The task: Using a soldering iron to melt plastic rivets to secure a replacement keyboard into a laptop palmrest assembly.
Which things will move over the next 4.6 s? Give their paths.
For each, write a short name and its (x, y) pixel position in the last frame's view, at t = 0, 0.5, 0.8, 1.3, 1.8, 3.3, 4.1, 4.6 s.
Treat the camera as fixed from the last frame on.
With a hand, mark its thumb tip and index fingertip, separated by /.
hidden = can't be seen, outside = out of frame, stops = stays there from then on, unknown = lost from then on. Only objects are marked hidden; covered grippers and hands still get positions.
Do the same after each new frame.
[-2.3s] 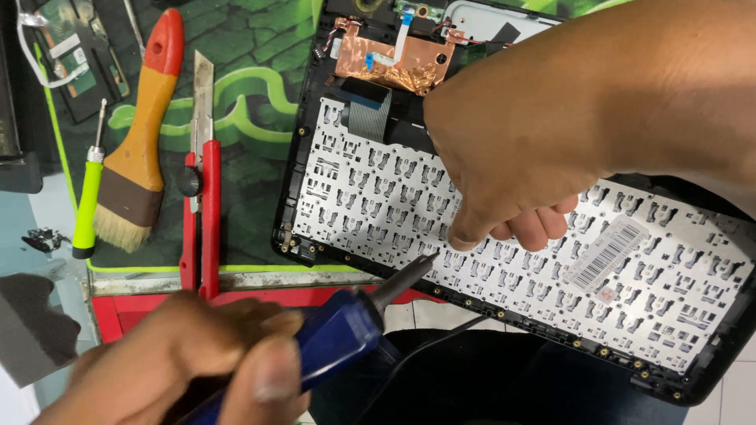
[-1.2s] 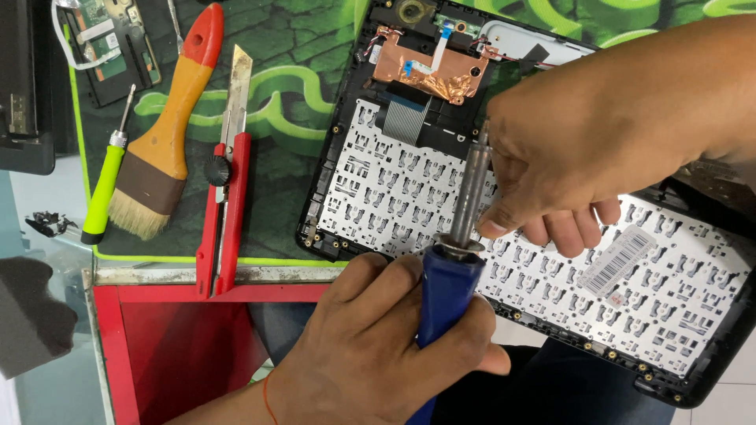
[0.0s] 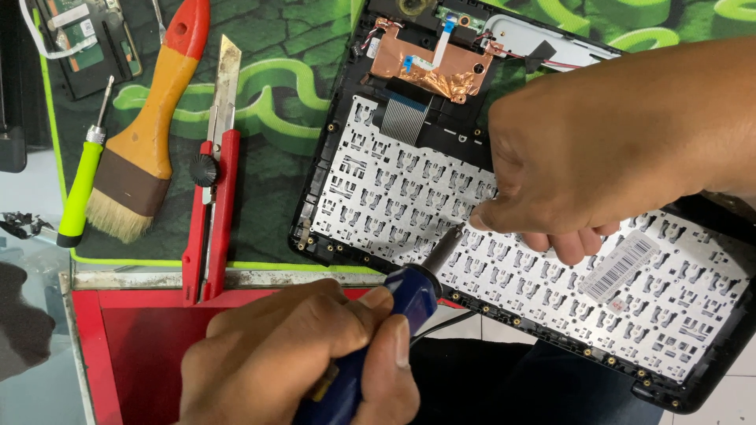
blue soldering iron: (399, 305) (391, 334) (331, 312) (382, 262) (445, 278) (388, 255) (260, 252) (416, 192)
left hand: (395, 306)/(383, 343) (405, 310)/(356, 371) (350, 281)/(298, 319) (473, 343)/(451, 285) (509, 365)/(452, 323) (392, 252)/(357, 286) (421, 277)/(361, 257) (509, 286)/(431, 255)
right hand: (476, 218)/(566, 264) (470, 227)/(566, 280) (476, 225)/(567, 275) (468, 224)/(563, 269) (486, 201)/(558, 275) (469, 179)/(567, 255) (468, 179)/(567, 258) (461, 187)/(560, 261)

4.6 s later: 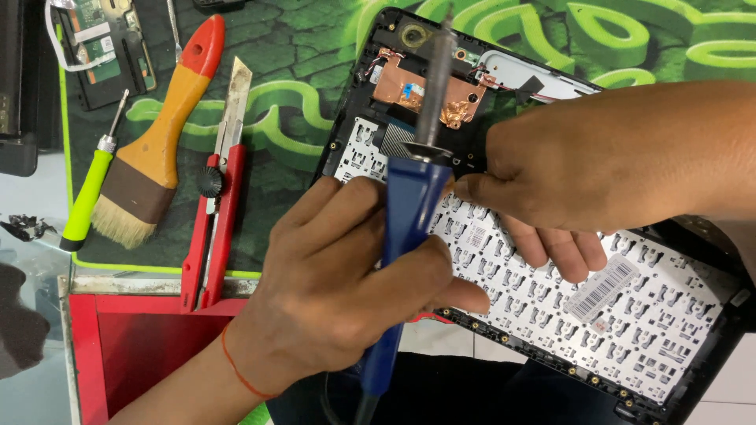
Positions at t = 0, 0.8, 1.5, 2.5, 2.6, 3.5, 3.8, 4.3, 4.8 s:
blue soldering iron: (412, 207) (210, 226) (352, 271) (342, 278) (313, 261) (431, 261) (243, 245) (327, 231) (343, 256)
left hand: (494, 297)/(424, 265) (280, 159)/(239, 207) (369, 263)/(306, 307) (423, 281)/(357, 282) (436, 304)/(376, 252) (497, 336)/(428, 309) (328, 305)/(309, 262) (345, 256)/(295, 239) (390, 199)/(342, 241)
right hand: (455, 204)/(545, 277) (455, 195)/(555, 273) (450, 204)/(552, 271) (466, 200)/(547, 266) (462, 198)/(550, 266) (484, 203)/(522, 256) (460, 201)/(561, 269) (475, 163)/(561, 221) (468, 167)/(556, 229)

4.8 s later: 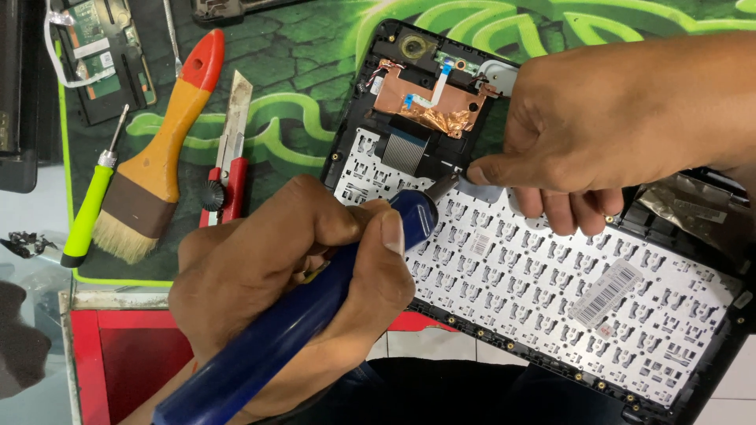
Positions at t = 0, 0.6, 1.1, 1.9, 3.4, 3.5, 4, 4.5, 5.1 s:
blue soldering iron: (343, 272) (351, 265) (419, 279) (343, 261) (190, 182) (178, 184) (225, 219) (442, 270) (472, 251)
left hand: (388, 213)/(341, 257) (393, 213)/(352, 259) (454, 262)/(417, 285) (366, 231)/(288, 207) (262, 207)/(259, 163) (238, 221)/(246, 163) (243, 307)/(171, 201) (442, 274)/(418, 285) (479, 256)/(465, 265)
right hand: (465, 176)/(554, 237) (469, 172)/(557, 239) (472, 173)/(546, 233) (475, 174)/(551, 239) (468, 224)/(414, 170) (479, 177)/(446, 159) (548, 187)/(461, 38) (539, 203)/(451, 28) (545, 198)/(448, 38)

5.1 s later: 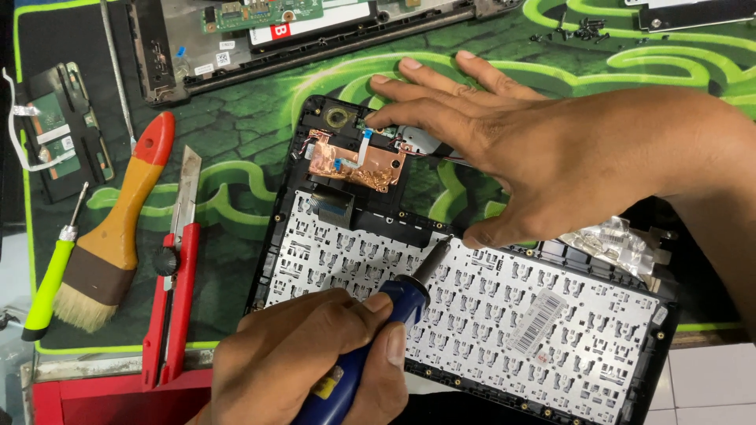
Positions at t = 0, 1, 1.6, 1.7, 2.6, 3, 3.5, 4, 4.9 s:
blue soldering iron: (387, 313) (387, 336) (310, 362) (314, 368) (353, 335) (373, 334) (374, 360) (281, 333) (348, 384)
left hand: (393, 317)/(382, 326) (414, 360)/(394, 349) (324, 392)/(287, 337) (314, 389)/(286, 340) (340, 337)/(339, 374) (368, 331)/(366, 362) (404, 321)/(367, 376) (294, 329)/(275, 351) (337, 372)/(303, 391)
right hand: (476, 244)/(369, 115) (469, 247)/(366, 98) (472, 247)/(368, 102) (470, 247)/(364, 109) (434, 256)/(344, 113) (446, 260)/(349, 103) (447, 259)/(352, 110) (443, 257)/(355, 101) (448, 272)/(356, 101)

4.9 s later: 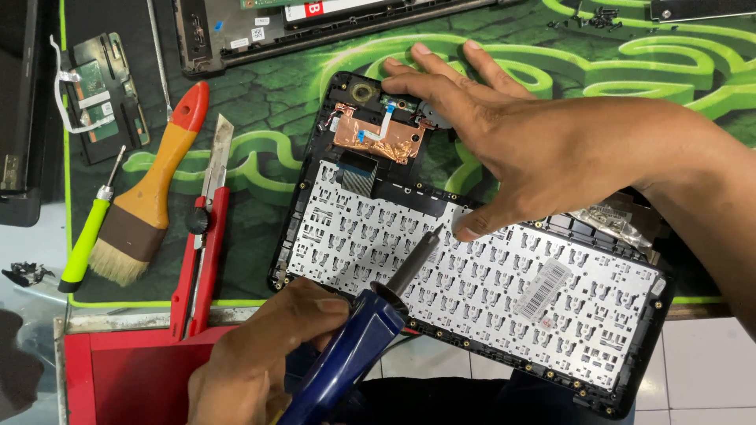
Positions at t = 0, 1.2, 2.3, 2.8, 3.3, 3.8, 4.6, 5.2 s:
blue soldering iron: (364, 333) (405, 304) (399, 303) (309, 287) (386, 313) (372, 305) (362, 350) (391, 338)
left hand: (354, 322)/(323, 337) (400, 301)/(396, 318) (418, 297)/(377, 296) (395, 342)/(405, 285) (445, 347)/(410, 335) (445, 388)/(397, 332) (356, 345)/(343, 385) (386, 339)/(365, 362)
right hand: (459, 238)/(381, 74) (462, 254)/(390, 83) (464, 254)/(386, 81) (457, 254)/(386, 76) (461, 252)/(391, 74) (463, 245)/(382, 87) (456, 283)/(370, 112) (474, 267)/(387, 97)

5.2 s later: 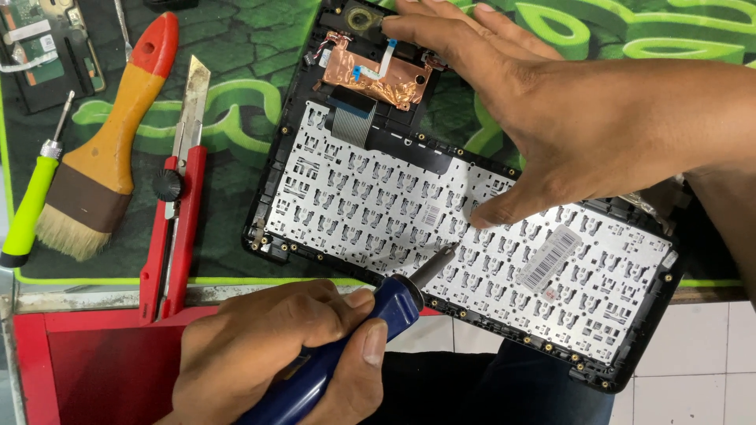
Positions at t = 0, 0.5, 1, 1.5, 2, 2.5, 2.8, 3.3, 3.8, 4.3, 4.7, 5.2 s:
blue soldering iron: (384, 313) (423, 316) (365, 327) (393, 301) (442, 295) (410, 318) (430, 316) (449, 313) (419, 332) (382, 281) (453, 281) (358, 310)
left hand: (378, 314)/(353, 339) (418, 322)/(404, 330) (377, 307)/(334, 322) (476, 357)/(468, 326) (504, 351)/(468, 319) (406, 330)/(406, 315) (425, 321)/(407, 345) (442, 330)/(434, 323) (411, 347)/(410, 316) (476, 345)/(457, 288) (503, 344)/(473, 306) (360, 354)/(351, 302)
right hand: (474, 235)/(384, 28) (476, 243)/(382, 70) (478, 244)/(391, 53) (479, 251)/(403, 54) (489, 232)/(396, 29) (491, 225)/(399, 25) (491, 225)/(402, 37) (501, 226)/(400, 32) (490, 224)/(395, 32) (492, 228)/(406, 25) (486, 229)/(407, 25) (521, 259)/(396, 27)

